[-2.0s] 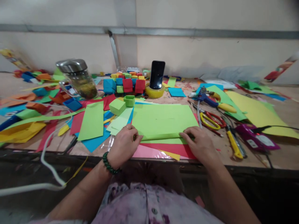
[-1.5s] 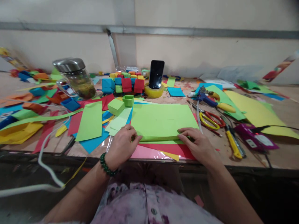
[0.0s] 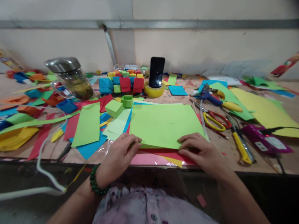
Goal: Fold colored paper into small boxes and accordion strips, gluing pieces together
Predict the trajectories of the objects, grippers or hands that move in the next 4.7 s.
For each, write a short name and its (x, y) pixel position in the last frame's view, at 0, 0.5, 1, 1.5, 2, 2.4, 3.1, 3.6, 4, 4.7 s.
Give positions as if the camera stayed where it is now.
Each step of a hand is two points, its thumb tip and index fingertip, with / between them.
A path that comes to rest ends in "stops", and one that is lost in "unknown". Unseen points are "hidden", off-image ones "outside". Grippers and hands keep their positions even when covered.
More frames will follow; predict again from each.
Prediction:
light green folded paper strip: (160, 137) (159, 135) (157, 135) (156, 133) (155, 135) (154, 135) (155, 136) (155, 139) (159, 144) (154, 143)
left hand: (139, 143)/(139, 148) (138, 140)/(135, 144) (136, 136)/(134, 140) (134, 137)/(133, 140) (134, 137)/(133, 127) (134, 137)/(133, 126) (133, 138)/(136, 142) (143, 146)/(152, 139) (141, 150)/(149, 143) (146, 144)/(145, 145)
right hand: (180, 149)/(182, 150) (179, 142)/(179, 142) (171, 126)/(181, 132) (171, 128)/(182, 133) (171, 130)/(180, 133) (170, 130)/(179, 133) (170, 130)/(178, 132) (169, 137)/(161, 134) unknown

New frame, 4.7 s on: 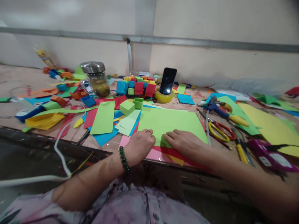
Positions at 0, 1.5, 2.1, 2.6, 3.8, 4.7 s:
light green folded paper strip: (159, 142) (160, 135) stops
left hand: (152, 141)/(151, 142) (145, 134)/(146, 137) (145, 134)/(145, 137) (144, 134)/(144, 136) stops
right hand: (172, 142)/(166, 140) (173, 131)/(179, 134) (175, 130)/(178, 134) (174, 132)/(179, 136) stops

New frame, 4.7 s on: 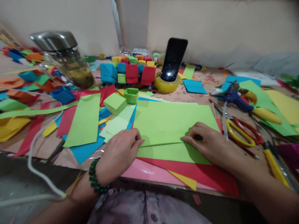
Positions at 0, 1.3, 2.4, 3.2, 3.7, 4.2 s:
light green folded paper strip: (162, 139) (163, 141) (163, 136) (160, 132) (162, 133) (165, 134)
left hand: (139, 139)/(138, 144) (149, 150)/(159, 140) (145, 145)/(148, 147) (144, 138)/(147, 139) (165, 174)/(156, 136) (143, 148)/(142, 146)
right hand: (182, 136)/(189, 141) (177, 150)/(165, 141) (178, 140)/(174, 138) (178, 130)/(171, 129) (178, 142)/(161, 133) unknown

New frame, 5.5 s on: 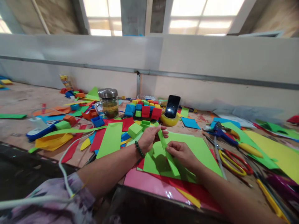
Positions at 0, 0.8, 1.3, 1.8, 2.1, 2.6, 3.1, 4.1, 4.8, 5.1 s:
light green folded paper strip: (167, 151) (159, 137) (162, 125) (159, 136) (160, 133) (168, 157) (175, 150) (175, 145) (171, 150) (173, 153)
left hand: (162, 127)/(166, 128) (154, 117)/(158, 120) (175, 133)/(178, 137) (147, 110)/(153, 109) (158, 119)/(162, 119) (183, 149)/(181, 157) (184, 154)/(183, 159) (183, 151)/(181, 155) (179, 146)/(179, 151) (181, 149)/(178, 154)
right hand: (164, 147)/(168, 153) (166, 148)/(165, 157) (169, 143)/(165, 152) (167, 149)/(166, 160) (164, 150)/(160, 160) (183, 134)/(183, 141) (190, 128)/(190, 133) (185, 132)/(185, 137) (177, 138)/(177, 144) (177, 137)/(178, 144)

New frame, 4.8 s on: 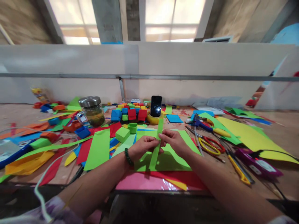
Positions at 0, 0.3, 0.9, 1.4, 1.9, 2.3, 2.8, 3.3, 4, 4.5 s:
left hand: (162, 140)/(164, 145) (164, 142)/(164, 147) (162, 141)/(163, 144) (164, 144)/(165, 146) (161, 139)/(162, 143) (160, 137)/(160, 143) (157, 144)/(156, 145) (145, 149)/(148, 147) (143, 150)/(147, 149) (142, 149)/(144, 150)
right hand: (160, 133)/(161, 138) (160, 132)/(162, 138) (167, 125)/(166, 125) (161, 133)/(164, 132) (166, 128)/(167, 125) (166, 128)/(167, 124) (166, 133)/(165, 126) (168, 140)/(165, 139) (162, 142)/(160, 135) (177, 156)/(174, 152)

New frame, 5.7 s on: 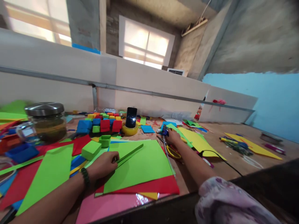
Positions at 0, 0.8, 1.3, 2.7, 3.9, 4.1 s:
blue hot glue gun: (166, 132) (189, 117) (143, 153) (151, 143) (148, 145) (143, 149)
right hand: (165, 135)/(168, 132) (184, 118)/(183, 122) (141, 161)/(144, 166) (148, 147)/(153, 148) (144, 150)/(152, 154) (140, 156)/(149, 160)

